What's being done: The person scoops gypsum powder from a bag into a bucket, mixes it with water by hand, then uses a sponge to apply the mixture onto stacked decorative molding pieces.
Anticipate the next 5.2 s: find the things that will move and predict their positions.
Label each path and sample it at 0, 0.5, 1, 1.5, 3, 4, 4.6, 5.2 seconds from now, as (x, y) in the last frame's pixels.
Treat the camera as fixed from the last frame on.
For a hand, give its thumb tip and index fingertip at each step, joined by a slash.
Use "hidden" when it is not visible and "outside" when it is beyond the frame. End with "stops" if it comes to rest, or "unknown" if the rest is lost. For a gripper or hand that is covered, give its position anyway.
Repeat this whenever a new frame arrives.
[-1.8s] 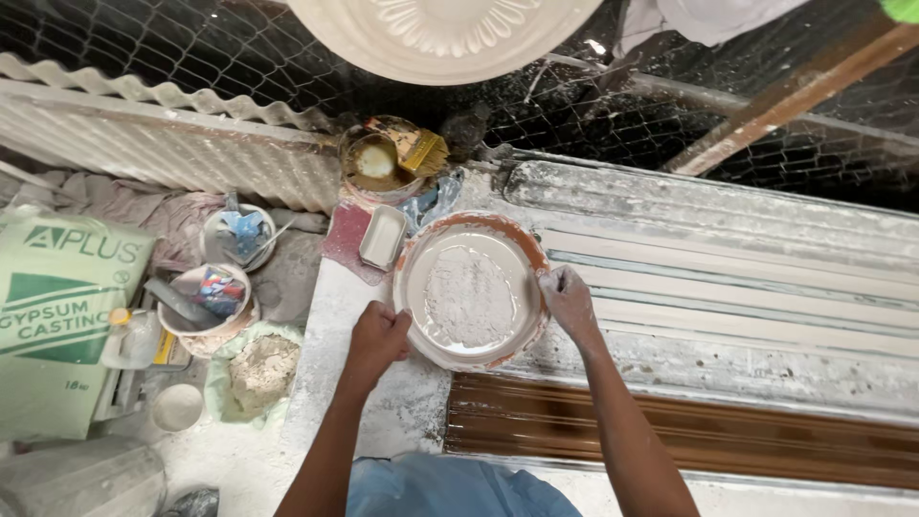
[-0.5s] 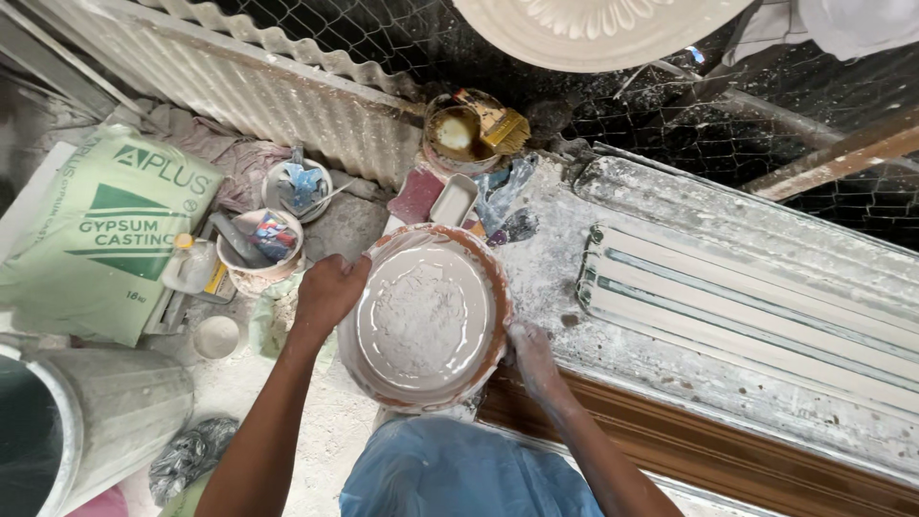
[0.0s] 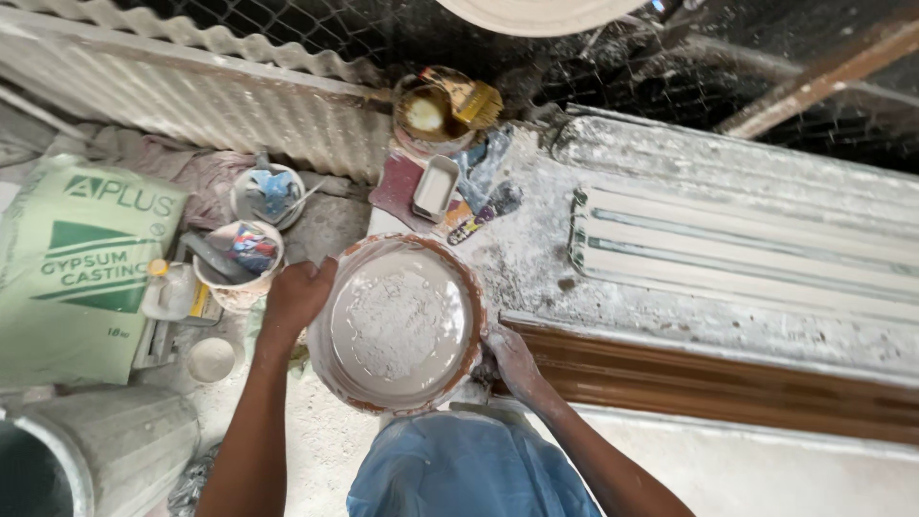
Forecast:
orange plaster-coated mixing bucket: (398, 323) (407, 306) (417, 292) stops
bunch of white fiberglass strands: hidden hidden hidden hidden hidden (139, 443) outside (81, 477)
left hand: (329, 255)/(319, 286) (296, 264)/(287, 267) (324, 399)/(315, 397) (334, 437)/(331, 450) (139, 493)/(111, 487) (113, 470)/(115, 458) outside (81, 475)/(72, 483)
right hand: (487, 331)/(481, 346) (503, 328)/(493, 341) (461, 382)/(450, 379) (405, 433)/(395, 422) (97, 427)/(87, 425) (48, 465)/(29, 469) (56, 479)/(43, 483) (33, 482)/(20, 484)

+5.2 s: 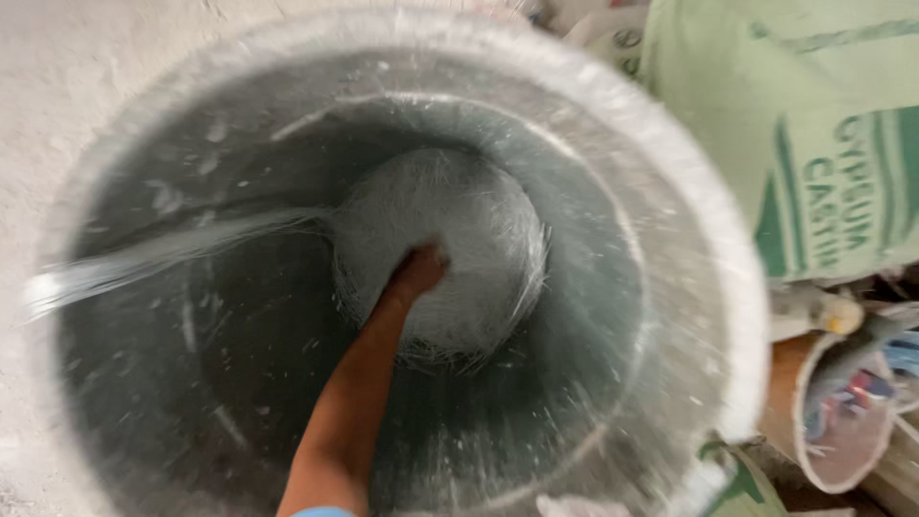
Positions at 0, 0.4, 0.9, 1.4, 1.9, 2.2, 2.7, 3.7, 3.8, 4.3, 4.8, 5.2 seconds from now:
bunch of white fiberglass strands: (438, 244) (470, 208) (449, 227) (419, 300) (442, 364) (435, 404) (451, 426) hidden hidden hidden hidden hidden
left hand: (443, 251)/(426, 229) (468, 237)/(454, 217) (432, 296)/(419, 266) (388, 359)/(383, 330) (388, 398)/(417, 358) (391, 401)/(406, 358) (441, 434)/(422, 368) (472, 500)/(454, 506) outside outside outside outside
right hand: (545, 463)/(540, 449) (534, 434)/(531, 418) (522, 435)/(523, 421) (520, 421)/(523, 407) (523, 415)/(528, 401) (520, 416)/(527, 404) (519, 424)/(523, 413) outside outside outside outside outside

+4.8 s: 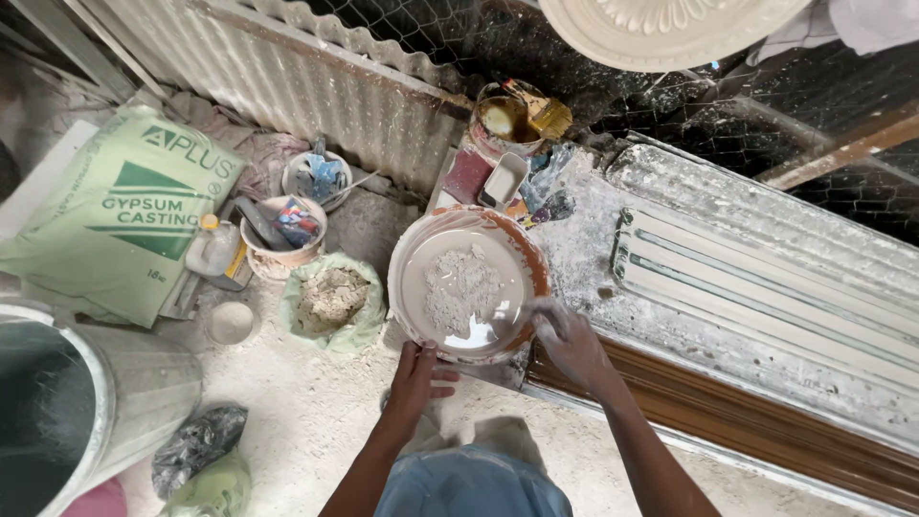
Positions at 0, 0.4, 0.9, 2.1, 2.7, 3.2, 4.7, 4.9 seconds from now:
orange plaster-coated mixing bucket: (468, 284) (449, 290) (443, 295) (447, 282) (454, 282) stops
left hand: (426, 348)/(434, 352) (448, 348)/(443, 353) (447, 347)/(443, 354) (448, 343)/(445, 346) (453, 343)/(445, 345) (457, 347)/(446, 340) stops
right hand: (538, 322)/(525, 309) (458, 258)/(452, 241) (465, 260)/(473, 260) (463, 325)/(469, 320) (452, 288)/(462, 290) (475, 288)/(472, 279) (480, 285)/(479, 283) (465, 292)/(466, 289)

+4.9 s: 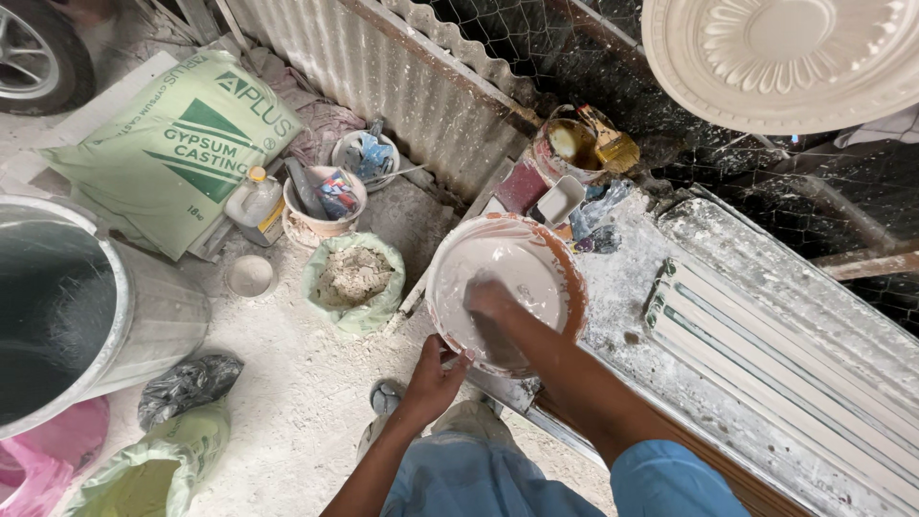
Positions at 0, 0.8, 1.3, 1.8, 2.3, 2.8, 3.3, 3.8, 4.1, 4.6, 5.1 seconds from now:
right hand: (472, 300)/(473, 297) (512, 317)/(513, 310) (497, 307)/(500, 307) (481, 319)/(484, 320) (467, 323)/(470, 323) (509, 312)/(511, 313) (497, 325)/(499, 325) (459, 315)/(461, 315) (481, 305)/(481, 305) (492, 318)/(491, 319) (493, 302)/(491, 302)

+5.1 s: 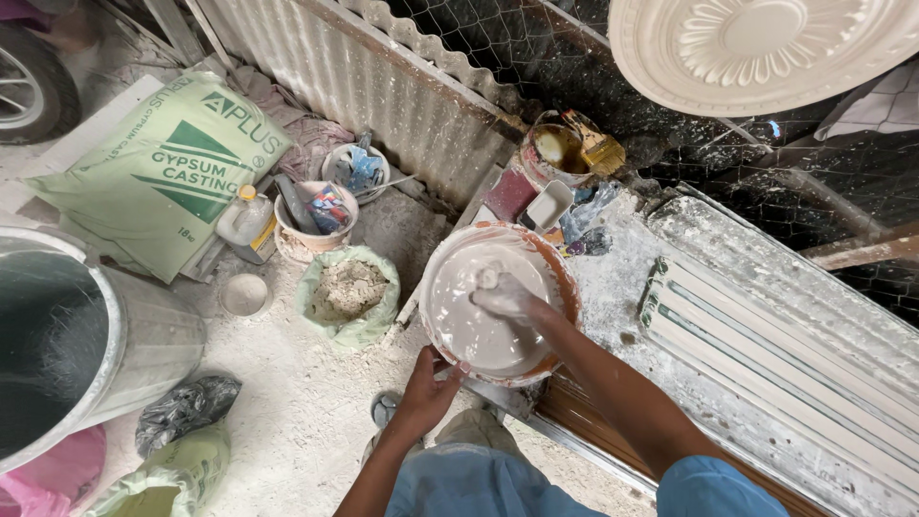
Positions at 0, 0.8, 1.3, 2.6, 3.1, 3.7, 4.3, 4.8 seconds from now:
orange plaster-coated mixing bucket: (500, 303) (502, 304) (491, 284) (494, 275) stops
left hand: (465, 365)/(451, 347) (455, 369)/(442, 349) (401, 319)/(392, 320) (411, 289)/(403, 278) stops
right hand: (480, 303)/(478, 303) (482, 305)/(484, 309) (458, 306)/(448, 296) (477, 269)/(478, 269) (491, 297)/(492, 298) (506, 299)/(511, 299) (486, 291)/(491, 291) (485, 275)/(493, 277)

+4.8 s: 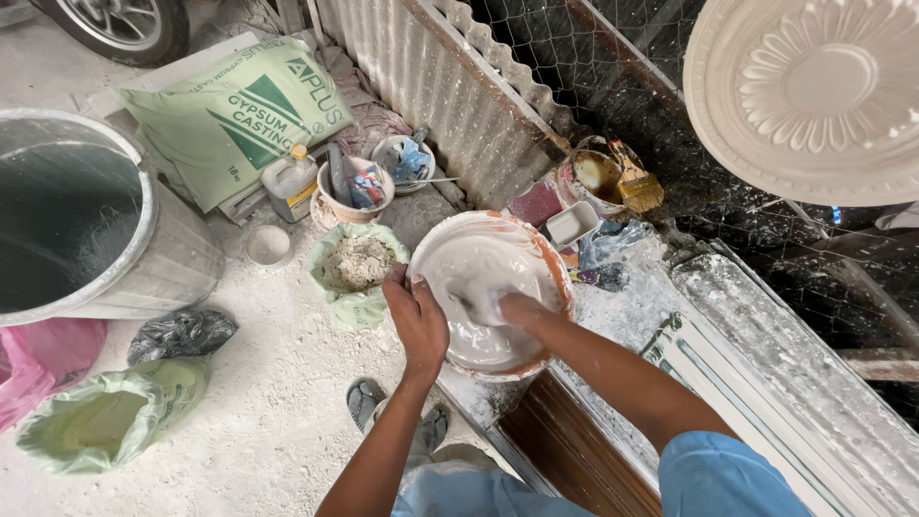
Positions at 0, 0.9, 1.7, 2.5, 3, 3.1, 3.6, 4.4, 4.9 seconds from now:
right hand: (475, 298)/(482, 304) (473, 310)/(481, 314) (468, 299)/(474, 302) (462, 307)/(467, 309) (489, 303)/(493, 305) (478, 291)/(483, 293) (486, 324)/(489, 326) (493, 313)/(495, 314) (474, 348)/(476, 347)

